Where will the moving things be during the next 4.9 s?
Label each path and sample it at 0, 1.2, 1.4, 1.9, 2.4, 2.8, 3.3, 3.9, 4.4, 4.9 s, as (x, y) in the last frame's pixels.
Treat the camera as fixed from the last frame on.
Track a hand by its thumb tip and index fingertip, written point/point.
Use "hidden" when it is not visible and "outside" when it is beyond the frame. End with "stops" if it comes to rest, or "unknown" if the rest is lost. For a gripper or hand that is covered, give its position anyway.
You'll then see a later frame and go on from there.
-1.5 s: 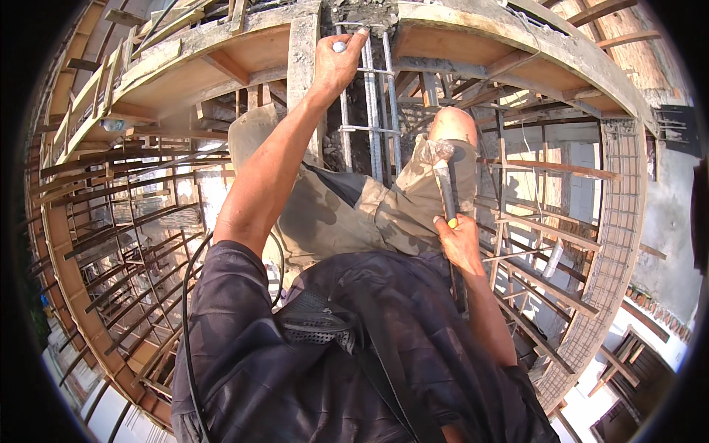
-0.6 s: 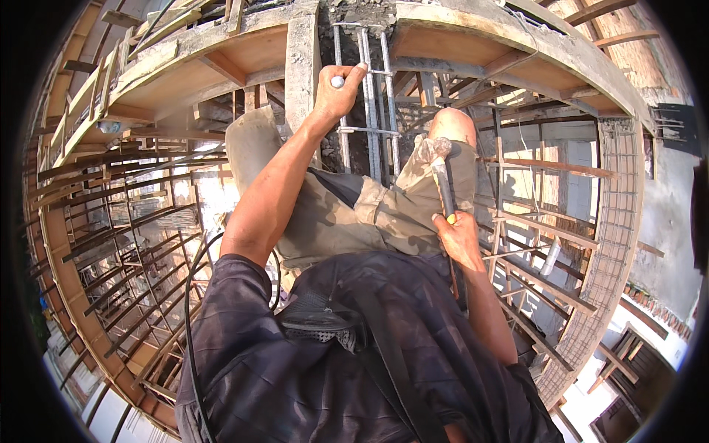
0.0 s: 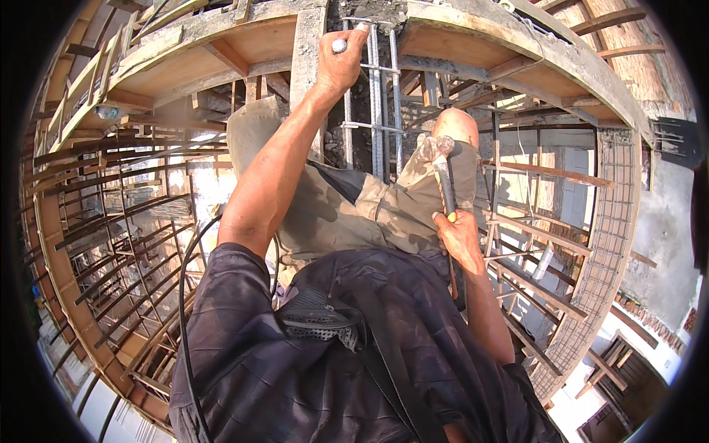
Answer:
steel chisel: (339, 47) (351, 28) (371, 25) (349, 53) (359, 51) (376, 52) (375, 62) (367, 57) (372, 50) (356, 41)
hammer with orange and black handle: (448, 195) (446, 193) (448, 195) (445, 194) (446, 193) (491, 156) (477, 115) (470, 90) (430, 107) (416, 112)
left hand: (364, 29)/(355, 57) (378, 11)/(378, 22) (392, 13)/(390, 21) (369, 51)/(364, 55) (383, 50)/(388, 47) (394, 59)/(400, 57) (384, 71)/(390, 73) (382, 67)/(388, 69) (383, 63)/(390, 63) (384, 56)/(388, 55)
right hand: (437, 215)/(445, 229) (437, 213)/(447, 226) (436, 214)/(446, 227) (435, 212)/(445, 226) (435, 212)/(445, 225) (459, 175)/(467, 201) (446, 139)/(446, 161) (441, 118)/(451, 144) (418, 134)/(433, 149) (418, 137)/(432, 149)

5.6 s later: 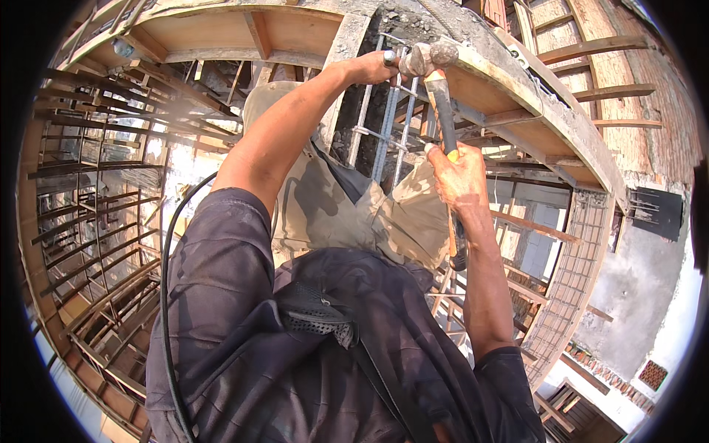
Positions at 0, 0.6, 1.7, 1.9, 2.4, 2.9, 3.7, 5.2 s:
steel chisel: (390, 58) hidden (375, 87) (368, 53) (384, 128) (367, 73) (358, 80) (356, 62)
hammer with orange and black handle: (445, 124) (421, 126) (467, 218) (464, 220) (446, 229) (435, 234) (429, 231) (430, 228)
left hand: (396, 74)/(398, 77) (407, 76)/(412, 74) (396, 84)/(384, 108) (387, 48)/(381, 76) (404, 107)/(385, 126) (390, 61)/(377, 84) (382, 67)/(372, 89) (380, 59)/(372, 83)
right hand: (430, 148)/(436, 165) (423, 148)/(430, 162) (449, 230)/(454, 243) (446, 233)/(452, 246) (431, 244)/(439, 258) (421, 250)/(425, 262) stops

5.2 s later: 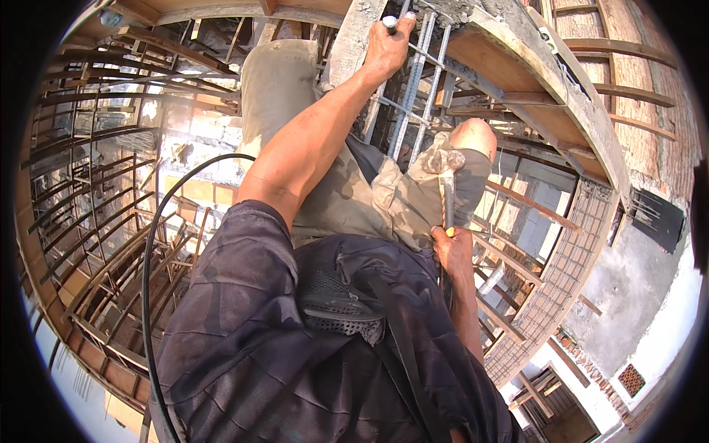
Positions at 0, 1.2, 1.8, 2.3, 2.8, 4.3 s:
steel chisel: (390, 24) (401, 30) (409, 47) (405, 49) (412, 23) outside
hammer with orange and black handle: (448, 210) (446, 209) (446, 209) (446, 209) (443, 207) (504, 190)
left hand: (419, 24)/(406, 49) (420, 39)/(411, 58) (423, 50)/(408, 68) (430, 40)/(408, 59) (435, 33)/(420, 54) outside/(410, 15)
right hand: (435, 230)/(438, 243) (436, 229)/(439, 242) (435, 229)/(437, 242) (434, 230)/(437, 241) (434, 229)/(436, 241) (477, 205)/(477, 225)

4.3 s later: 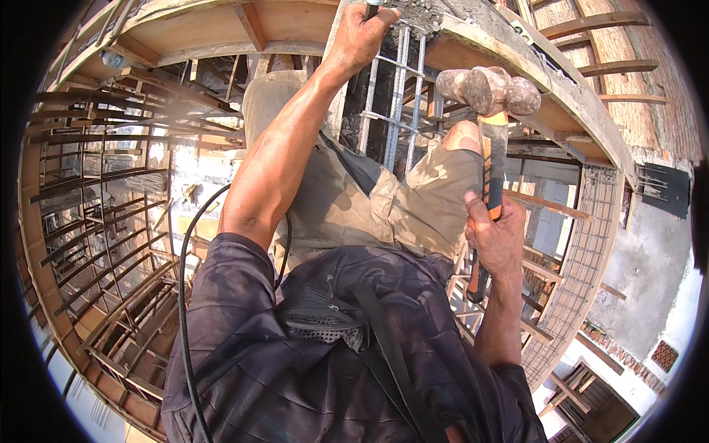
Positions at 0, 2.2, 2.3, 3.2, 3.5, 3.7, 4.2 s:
steel chisel: (372, 9) (400, 5) (403, 8) (421, 22) (422, 22) (419, 22) (427, 25)
hammer with orange and black handle: (493, 177) (507, 114) (537, 105) (497, 97) (643, 231) (611, 147) (647, 172)
left hand: (394, 14)/(381, 33) (419, 9)/(401, 26) (422, 13)/(402, 29) (439, 27)/(421, 37) (444, 31)/(426, 38) (445, 37)/(421, 38) (447, 39)/(427, 42)
right hand: (469, 196)/(472, 216) (474, 137)/(486, 165) (496, 125)/(507, 162) (484, 117)/(486, 144) (671, 142)/(641, 163) (577, 120)/(557, 155) unknown

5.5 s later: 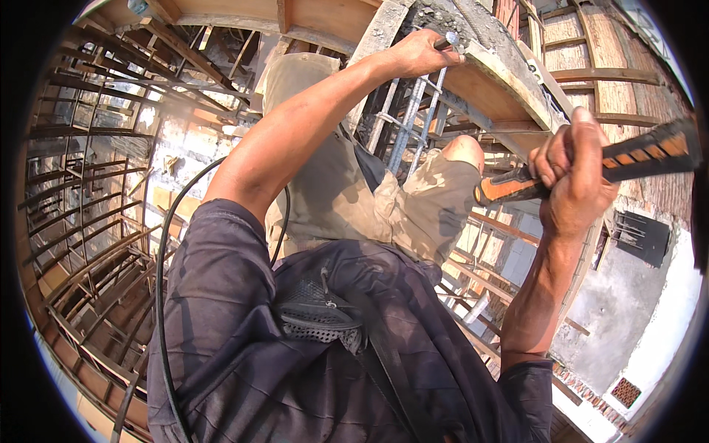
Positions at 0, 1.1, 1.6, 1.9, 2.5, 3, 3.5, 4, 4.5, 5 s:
steel chisel: (445, 42) (433, 34) (419, 31) (409, 27) (407, 34) (377, 63) (360, 81) (363, 69) (363, 65) (391, 10)
hammer with orange and black handle: (615, 162) (634, 161) (631, 210) (470, 114) (468, 97) (509, 215) (472, 219) (460, 222) (452, 221) (446, 222)
left hand: (461, 60)/(442, 61) (452, 54)/(436, 57) (443, 53)/(426, 53) (428, 52)/(420, 47) (438, 53)/(410, 46) (413, 55)/(383, 77) (407, 65)/(377, 87) (407, 55)/(377, 80) (405, 51)/(377, 73) (418, 19)/(397, 39)

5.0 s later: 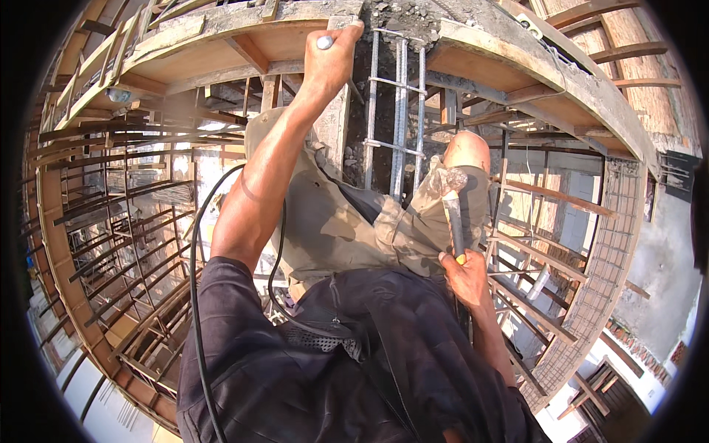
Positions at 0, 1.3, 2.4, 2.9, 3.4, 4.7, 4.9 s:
steel chisel: (325, 43) (358, 67) (396, 37) (377, 39) (396, 49) (395, 57) (399, 60)
hammer with orange and black handle: (455, 236) (459, 240) (557, 162) (527, 171) (497, 166) (637, 309) (608, 198)
left hand: (357, 39)/(343, 71) (405, 41)/(381, 90) (427, 25)/(407, 59) (407, 32)/(392, 49) (423, 51)/(411, 58) (422, 60)/(405, 73) (422, 67)/(413, 72)
right hand: (442, 256)/(450, 269) (443, 256)/(453, 272) (486, 186)/(492, 215) (481, 203)/(486, 223) (474, 188)/(484, 211) (654, 220)/(631, 234) (540, 158)/(532, 186)

